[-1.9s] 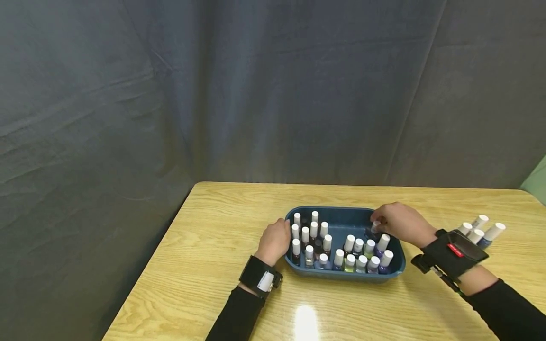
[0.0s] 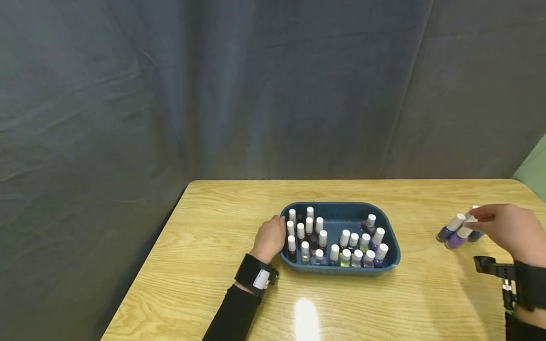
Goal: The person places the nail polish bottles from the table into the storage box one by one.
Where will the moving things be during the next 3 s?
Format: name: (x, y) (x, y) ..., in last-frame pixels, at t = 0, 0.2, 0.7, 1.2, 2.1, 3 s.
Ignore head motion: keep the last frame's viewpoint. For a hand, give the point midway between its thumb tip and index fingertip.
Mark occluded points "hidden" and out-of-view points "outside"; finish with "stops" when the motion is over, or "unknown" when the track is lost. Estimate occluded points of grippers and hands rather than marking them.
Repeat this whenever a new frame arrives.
bright purple nail polish bottle: (458, 238) (459, 236) (459, 237) (459, 238) (433, 222) hidden

